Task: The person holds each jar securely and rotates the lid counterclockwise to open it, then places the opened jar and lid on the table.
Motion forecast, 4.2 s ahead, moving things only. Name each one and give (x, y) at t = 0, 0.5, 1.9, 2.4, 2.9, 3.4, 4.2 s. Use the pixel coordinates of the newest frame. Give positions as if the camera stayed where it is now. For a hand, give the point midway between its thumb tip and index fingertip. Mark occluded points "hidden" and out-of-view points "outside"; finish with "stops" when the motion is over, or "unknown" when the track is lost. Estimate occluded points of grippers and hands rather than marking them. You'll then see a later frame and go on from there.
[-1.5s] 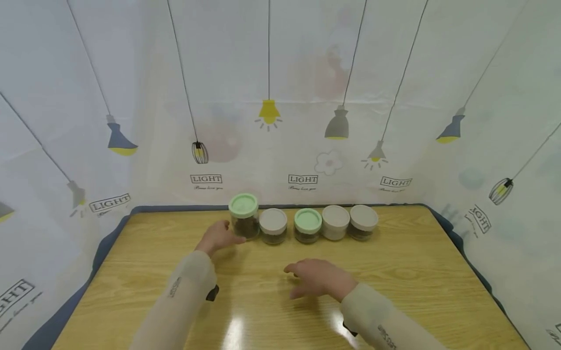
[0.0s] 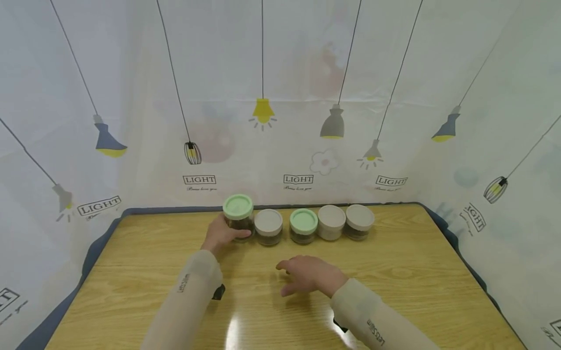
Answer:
tall clear jar with dark contents: (240, 226) (240, 225) (258, 268) (288, 285) (300, 290) stops
mint green lid: (238, 206) (237, 206) (258, 243) (289, 259) (301, 265) stops
left hand: (244, 220) (242, 220) (263, 257) (292, 270) (302, 274) stops
right hand: (280, 276) (282, 275) (295, 269) (317, 263) (322, 264) (311, 267) (301, 266)

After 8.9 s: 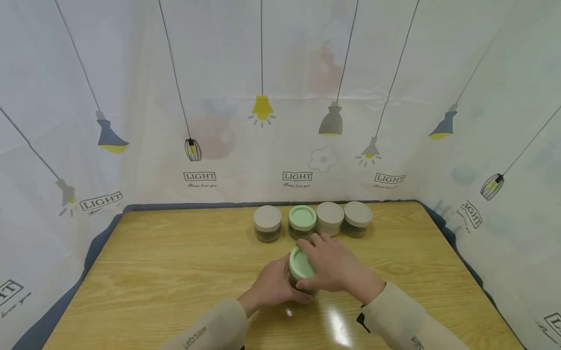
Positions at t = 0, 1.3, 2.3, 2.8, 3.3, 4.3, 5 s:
right hand: (297, 258) (297, 256) (293, 247) (296, 249) (298, 257) (303, 266) (306, 261)

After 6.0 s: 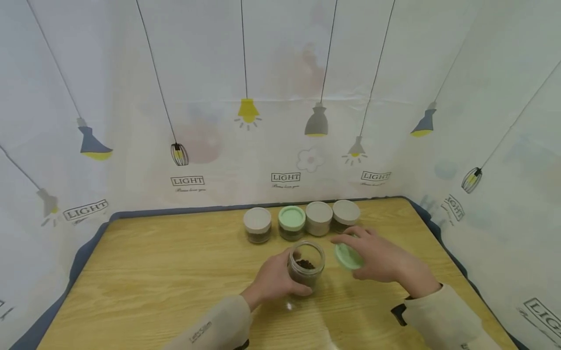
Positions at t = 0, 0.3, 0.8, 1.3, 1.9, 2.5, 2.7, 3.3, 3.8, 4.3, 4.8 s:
tall clear jar with dark contents: (306, 269) (311, 262) (324, 258) (335, 253) (344, 249) (359, 247) (364, 246) (374, 248) stops
mint green lid: (348, 256) (359, 258) (372, 267) (384, 277) (383, 283) (390, 287) (389, 289) stops
left hand: (306, 266) (312, 262) (325, 259) (335, 254) (345, 249) (357, 245) (361, 243) (370, 244) (371, 245) (364, 248) (341, 257)
right hand: (338, 253) (349, 256) (361, 265) (372, 275) (376, 273) (384, 283) (383, 285) (380, 286) (378, 284) (378, 283) (381, 286)

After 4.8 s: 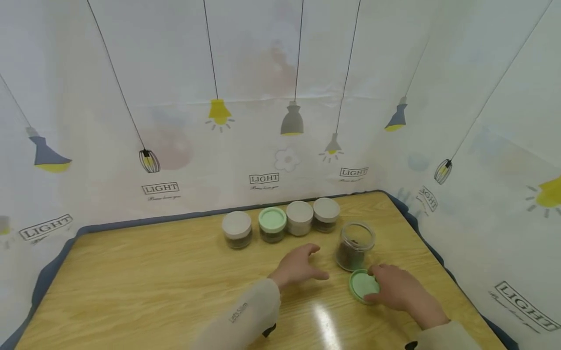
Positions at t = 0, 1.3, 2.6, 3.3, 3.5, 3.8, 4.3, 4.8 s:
left hand: (323, 256) (241, 261) (239, 233) (240, 230) (240, 230) (240, 230) (239, 231) (239, 236)
right hand: (362, 282) (285, 272) (270, 270) stops

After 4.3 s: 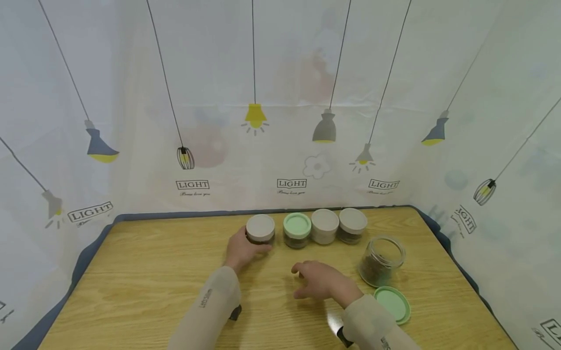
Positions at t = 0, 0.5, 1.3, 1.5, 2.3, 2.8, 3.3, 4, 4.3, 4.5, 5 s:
short clear jar with brown contents: (261, 243) (259, 249) (271, 275) (272, 278) (279, 283) (279, 284) (280, 286) (280, 289) stops
white lid: (260, 227) (259, 232) (272, 258) (273, 261) (283, 269) (283, 271) (284, 272) (285, 275) stops
left hand: (263, 233) (263, 238) (277, 261) (279, 263) (291, 272) stops
right hand: (294, 279) (293, 277) (282, 261) (281, 260) (281, 263) (281, 264) (282, 266) (283, 272) (282, 271) (282, 271) (278, 268)

